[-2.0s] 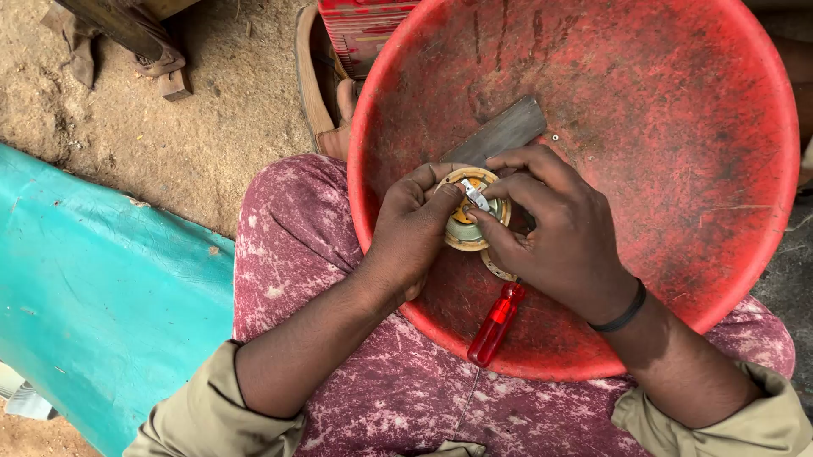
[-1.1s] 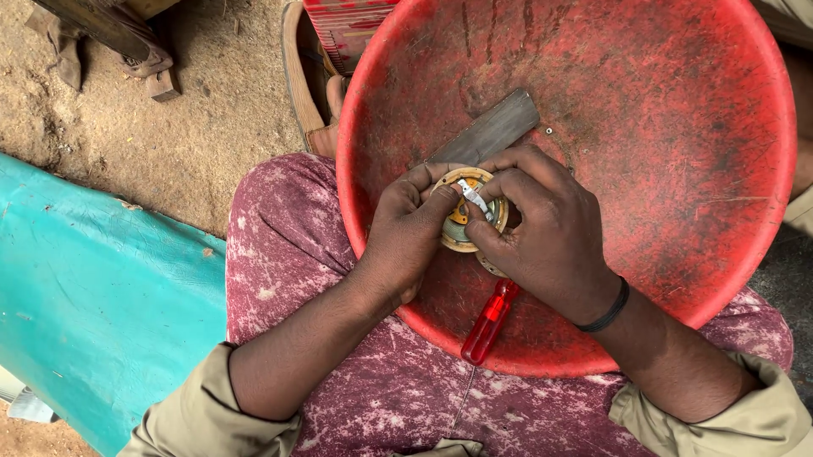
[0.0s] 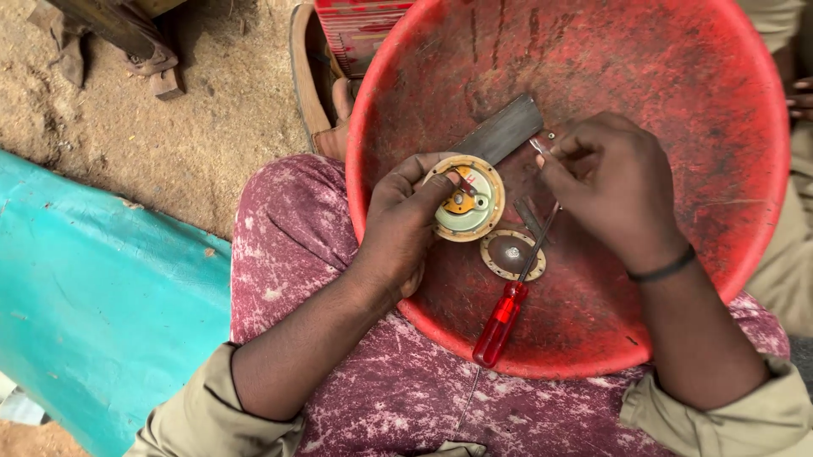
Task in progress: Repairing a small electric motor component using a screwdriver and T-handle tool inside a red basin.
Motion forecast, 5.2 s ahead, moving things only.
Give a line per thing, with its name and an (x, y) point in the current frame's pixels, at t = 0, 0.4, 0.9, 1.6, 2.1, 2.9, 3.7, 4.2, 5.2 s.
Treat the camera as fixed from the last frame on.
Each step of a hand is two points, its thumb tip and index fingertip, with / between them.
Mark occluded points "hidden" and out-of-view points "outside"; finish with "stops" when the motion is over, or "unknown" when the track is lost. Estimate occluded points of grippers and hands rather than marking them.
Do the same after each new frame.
round brass motor housing: (464, 198) (458, 189) (451, 181) (453, 184) (451, 188) (458, 188) (459, 190) (464, 194) (466, 199)
small green washer: hidden hidden hidden hidden (498, 158) (501, 182) (488, 177) (474, 195) (478, 199)
left hand: (450, 172)/(462, 162) (442, 164)/(451, 152) (434, 160)/(446, 148) (437, 160)/(447, 150) (436, 165)/(447, 156) (442, 165)/(451, 152) (443, 169)/(453, 156) (451, 175)/(456, 160) (457, 178)/(462, 162)
right hand: (548, 163)/(562, 157) (547, 173)/(556, 169) (498, 183)/(495, 172) (492, 191)/(489, 179) (511, 159)/(508, 153) (516, 177)/(507, 174) (496, 183)/(498, 172) (485, 208)/(484, 198) (483, 200)/(482, 183)

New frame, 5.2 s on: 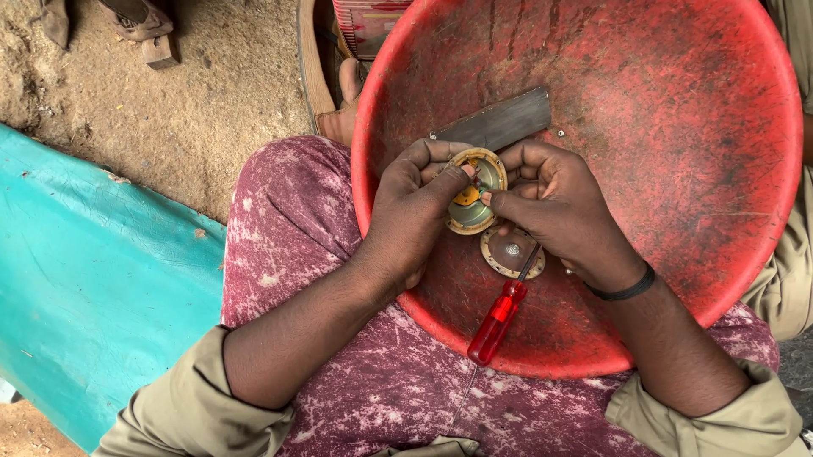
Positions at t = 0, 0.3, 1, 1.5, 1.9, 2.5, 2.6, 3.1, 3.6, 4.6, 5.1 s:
round brass motor housing: (473, 190) (473, 192) (479, 191) (459, 157) (457, 158) (457, 162) (458, 163) (465, 172) (470, 178) stops
small green washer: (484, 192) (482, 192) (491, 195) (473, 156) (471, 160) (473, 164) (472, 165) (479, 176) (482, 183) stops
small metal terminal tab: hidden hidden hidden (489, 191) (489, 191) (497, 183) (499, 182) (510, 171) (493, 183) (487, 186) (491, 189)
left hand: (467, 168)/(471, 153) (468, 167)/(472, 155) (471, 169)/(477, 153) (449, 134)/(450, 119) (444, 135)/(448, 122) (447, 139)/(451, 126) (447, 139)/(451, 126) (454, 150)/(460, 135) (462, 155)/(469, 143) stops
right hand: (489, 193)/(489, 176) (489, 192)/(485, 178) (499, 192)/(489, 175) (518, 171)/(512, 165) (506, 197)/(506, 182) (491, 201)/(497, 180) (495, 202)/(503, 181) (512, 182)/(526, 179) (493, 192)/(491, 171) (493, 199)/(485, 176) (511, 180)/(510, 163)

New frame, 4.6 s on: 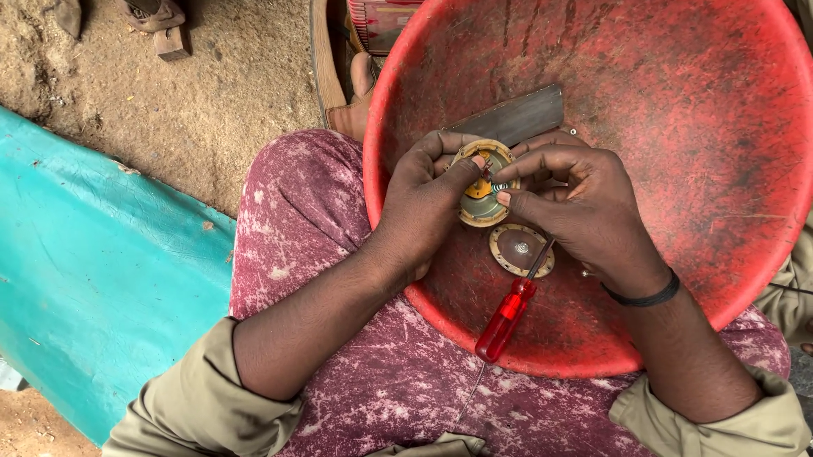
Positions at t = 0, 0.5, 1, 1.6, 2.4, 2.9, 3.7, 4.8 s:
round brass motor housing: (484, 183) (486, 182) (487, 186) (488, 188) (487, 185) (483, 170) (476, 165) (476, 165)
small metal terminal tab: (500, 187) (503, 190) (498, 192) (500, 194) (501, 192) (500, 176) (494, 169) (495, 170)
left hand: (477, 160)/(480, 145) (478, 158)/(481, 146) (482, 162)/(486, 149) (483, 162)/(485, 151) (481, 161)/(483, 147) (472, 148)/(476, 131) (464, 140)/(470, 125) (465, 140)/(472, 127)
right hand: (506, 199)/(499, 176) (526, 181)/(524, 164) (510, 195)/(509, 178) (516, 194)/(505, 180) (514, 188)/(503, 177) (530, 176)/(520, 161) (504, 184)/(507, 162) (566, 215)/(545, 211)

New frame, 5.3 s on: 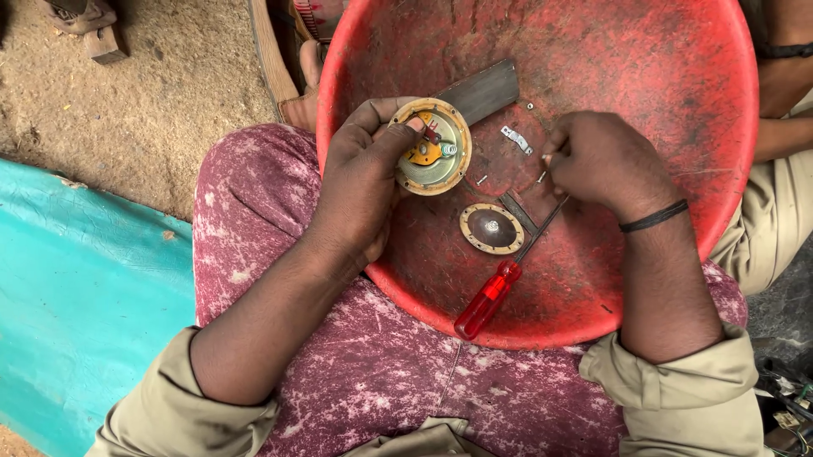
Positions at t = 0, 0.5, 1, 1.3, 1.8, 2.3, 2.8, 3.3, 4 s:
round brass motor housing: (429, 146) (429, 149) (432, 151) (441, 168) (450, 180) stops
silver contact strip: (516, 140) (511, 137) (512, 128) (478, 165) (477, 172) (505, 142) (489, 160) (477, 163) (467, 167)
small metal terminal tab: (448, 150) (449, 153) (451, 157) (460, 174) (468, 187) (468, 185) (466, 186) (466, 185) hidden
left hand: (414, 121)/(421, 108) (416, 121)/(424, 110) (416, 121)/(429, 112) (426, 131)/(441, 131) (441, 139)/(454, 143) (439, 140)/(451, 145) (434, 141)/(450, 145) (437, 139)/(455, 143) (443, 147)/(456, 146)
right hand: (556, 167)/(549, 165) (528, 133)/(525, 132) (510, 131)/(516, 128) (487, 159)/(487, 156) (481, 162)/(480, 161) (519, 125)/(507, 127) (487, 171)/(484, 145) (472, 171)/(476, 158) (460, 177)/(472, 166)

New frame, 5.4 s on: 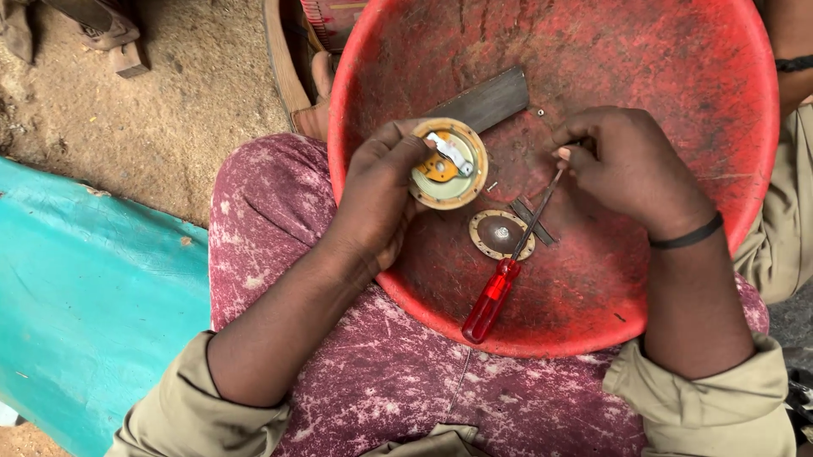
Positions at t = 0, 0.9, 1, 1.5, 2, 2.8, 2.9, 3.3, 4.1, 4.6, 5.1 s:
round brass motor housing: (446, 164) (440, 151) (436, 150) (438, 150) (437, 154) (452, 159) (453, 158) (454, 159) (454, 165) stops
silver contact strip: (450, 152) (446, 139) (441, 137) (444, 137) (443, 142) (460, 148) (461, 148) (464, 148) (463, 153) stops
gray rectangular sharpening stone: (478, 104) (504, 101) (558, 63) (588, 86) (585, 98) stops
left hand: (423, 138)/(439, 131) (417, 126)/(436, 113) (413, 128)/(430, 112) (417, 125)/(434, 110) (415, 129)/(435, 115) (430, 130)/(454, 120) (431, 129)/(453, 117) (435, 129)/(456, 120) (436, 136)/(455, 124) stops
right hand: (564, 153)/(550, 145) (516, 137)/(511, 77) (554, 129)/(576, 74) (561, 127)/(606, 69) (475, 134)/(467, 117) (507, 168)/(494, 165) (511, 164)/(500, 165) (502, 171)/(487, 172) stops

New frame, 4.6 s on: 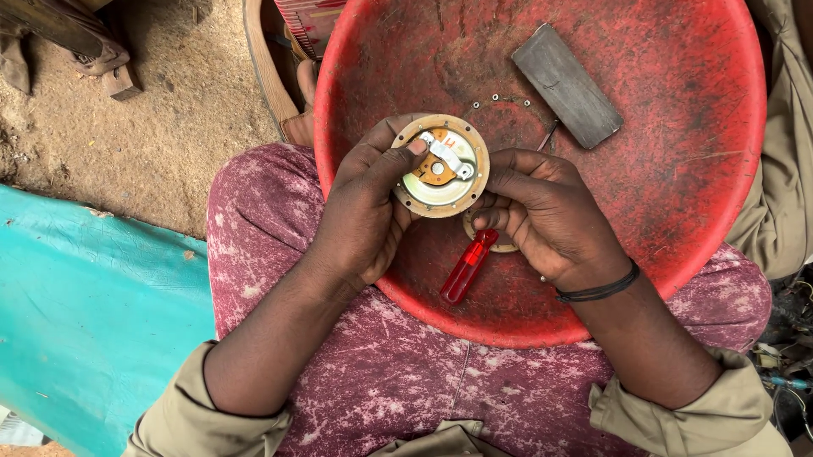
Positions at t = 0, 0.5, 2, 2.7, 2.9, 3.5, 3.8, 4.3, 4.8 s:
left hand: (416, 139)/(437, 127) (417, 140)/(438, 129) (426, 147)/(440, 128) (425, 144)/(438, 123) (427, 146)/(441, 127) (432, 149)/(442, 127) (428, 150)/(442, 129) (446, 158)/(440, 128) (452, 158)/(448, 124)

